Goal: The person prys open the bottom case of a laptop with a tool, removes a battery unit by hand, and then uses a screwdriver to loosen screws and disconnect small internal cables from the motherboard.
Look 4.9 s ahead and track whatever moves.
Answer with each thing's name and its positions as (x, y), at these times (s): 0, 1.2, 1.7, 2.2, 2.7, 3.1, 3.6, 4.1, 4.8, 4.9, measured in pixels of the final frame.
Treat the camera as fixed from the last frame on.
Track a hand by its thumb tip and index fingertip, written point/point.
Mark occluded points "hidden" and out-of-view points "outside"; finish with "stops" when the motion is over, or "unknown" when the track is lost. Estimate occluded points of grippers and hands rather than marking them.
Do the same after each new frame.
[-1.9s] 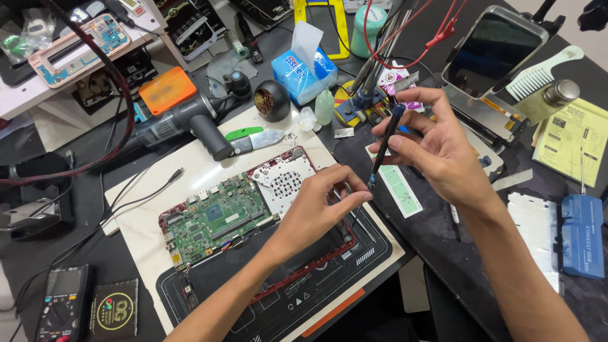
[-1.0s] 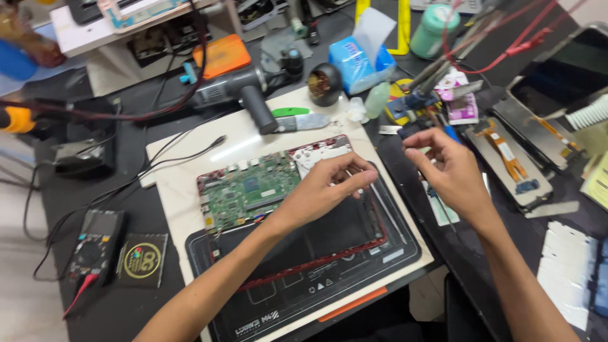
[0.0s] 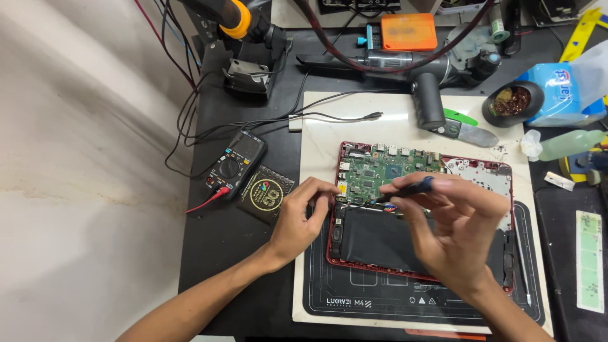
black precision screwdriver with blue cap: (399, 193) (370, 200) (359, 203) (359, 206) (356, 206) (360, 204) (356, 207) (374, 195) (456, 190) (487, 194)
left hand: (327, 195)/(335, 191) (330, 202)/(342, 196) (333, 203)/(343, 198) (336, 209)/(344, 202) (336, 206)/(342, 199) (333, 206)/(341, 200) (331, 216)/(337, 209) (340, 220)/(340, 208) (442, 224)/(403, 212) (455, 233)/(415, 218)
right hand: (400, 204)/(439, 181) (357, 212)/(377, 191) (363, 220)/(375, 199) (362, 222)/(377, 200) (364, 221)/(373, 200) (369, 222)/(383, 197) (366, 225)/(373, 201) (394, 199)/(411, 174) (481, 180)/(512, 152) (508, 178)/(545, 149)

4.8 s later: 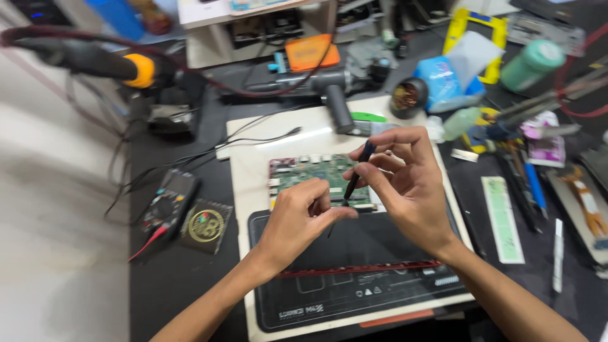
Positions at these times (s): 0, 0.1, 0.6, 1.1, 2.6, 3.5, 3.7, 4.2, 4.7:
black precision screwdriver with blue cap: (352, 182) (379, 180) (429, 195) (469, 207) stops
left hand: (354, 215)/(320, 213) (367, 220)/(333, 215) (391, 249)/(384, 218) (371, 270)/(378, 231) (330, 249)/(312, 211) (327, 243)/(311, 214) stops
right hand: (364, 169)/(380, 141) (388, 162)/(406, 132) (450, 169)/(458, 154) (398, 272)/(397, 212) (352, 242)/(345, 217) (334, 236)/(330, 214) (333, 236)/(331, 214) (334, 237)/(333, 214) (357, 254)/(354, 209)

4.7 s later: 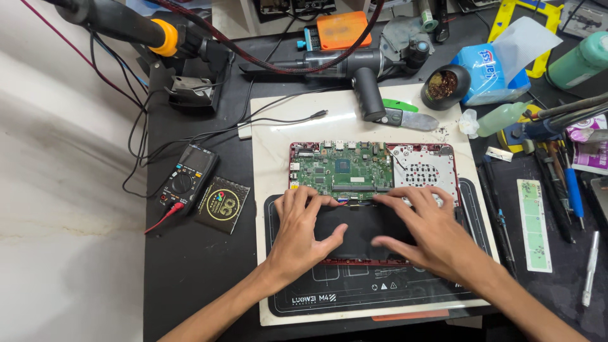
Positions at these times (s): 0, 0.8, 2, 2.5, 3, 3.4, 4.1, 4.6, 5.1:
flat black laptop battery: (369, 233) (369, 231) (484, 250) outside outside outside stops
left hand: (344, 232)/(333, 204) (329, 219)/(322, 208) (442, 214)/(444, 218) (590, 283)/(591, 296) (552, 265)/(557, 275) (479, 213)/(486, 204) (471, 220)/(475, 207) (472, 221)/(479, 208) (480, 217)/(487, 205)
right hand: (378, 247)/(379, 199) (394, 262)/(393, 201) (513, 300)/(557, 235) outside outside (595, 302)/outside (576, 276)/(579, 262) (597, 260)/outside outside

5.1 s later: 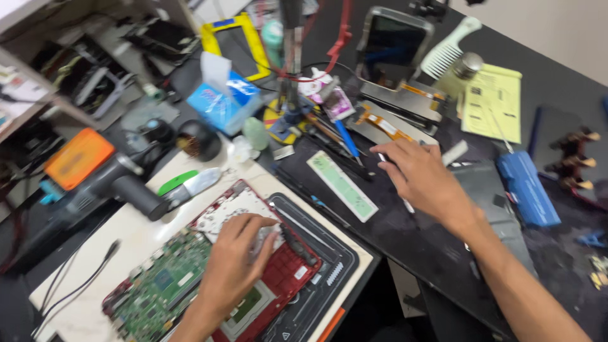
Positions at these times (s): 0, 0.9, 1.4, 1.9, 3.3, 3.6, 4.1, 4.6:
slim metal tweezers: hidden hidden hidden hidden (584, 244) (567, 219) (437, 218) (340, 223)
left hand: (275, 238)/(272, 225) (514, 225)/(533, 194) (509, 227)/(531, 193) unknown
right hand: (383, 171)/(377, 156) outside outside outside (581, 215)/(554, 207) (557, 220)/(531, 219) (422, 224)/(410, 216) (330, 234)/(323, 227)

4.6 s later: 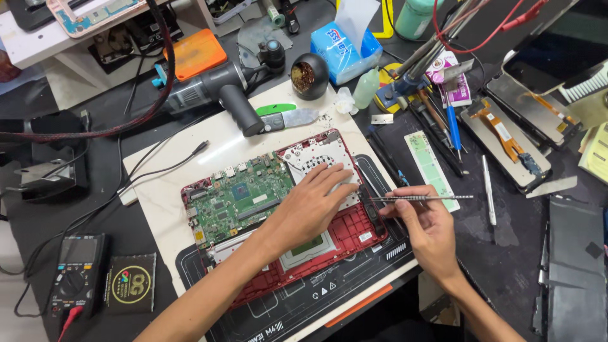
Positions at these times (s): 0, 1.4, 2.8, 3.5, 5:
slim metal tweezers: (418, 198) (382, 206) (364, 177) (338, 196) (335, 181)
left hand: (341, 201)/(354, 184) (335, 188)/(343, 182) (284, 194)/(285, 184) (282, 231)/(278, 213) (281, 234)/(280, 211)
right hand: (403, 204)/(398, 195) (359, 216)/(358, 201) (348, 196)/(346, 187) (320, 205)/(321, 196) (329, 188)/(327, 183)

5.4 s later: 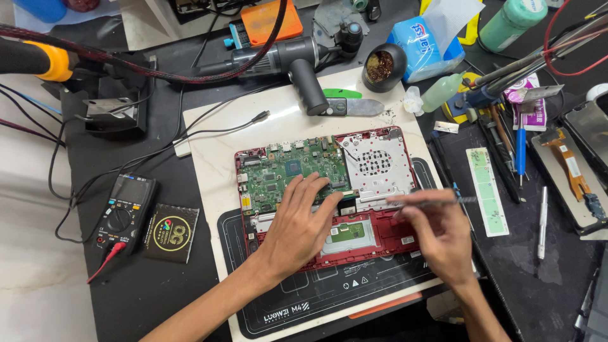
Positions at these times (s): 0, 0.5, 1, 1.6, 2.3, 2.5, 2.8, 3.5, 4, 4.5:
slim metal tweezers: (427, 200) (394, 218) (394, 217) (378, 226) (357, 232) (355, 236) (365, 236) (325, 244) (314, 246) (313, 245)
left hand: (332, 216)/(336, 195) (339, 217)/(339, 194) (329, 221)/(342, 199) (300, 224)/(311, 209) (294, 243)/(295, 232) (293, 243)/(295, 232) (290, 244)/(294, 233) (244, 236)/(258, 229) (235, 239)/(245, 233) (232, 237)/(241, 231)
right hand: (408, 209)/(410, 197) (386, 223)/(386, 210) (387, 222)/(387, 210) (362, 231)/(363, 218) (347, 234)/(344, 224) (348, 234)/(342, 226) (350, 237)/(346, 229) (315, 249)/(308, 240) (306, 251)/(298, 241) (303, 251)/(296, 240)

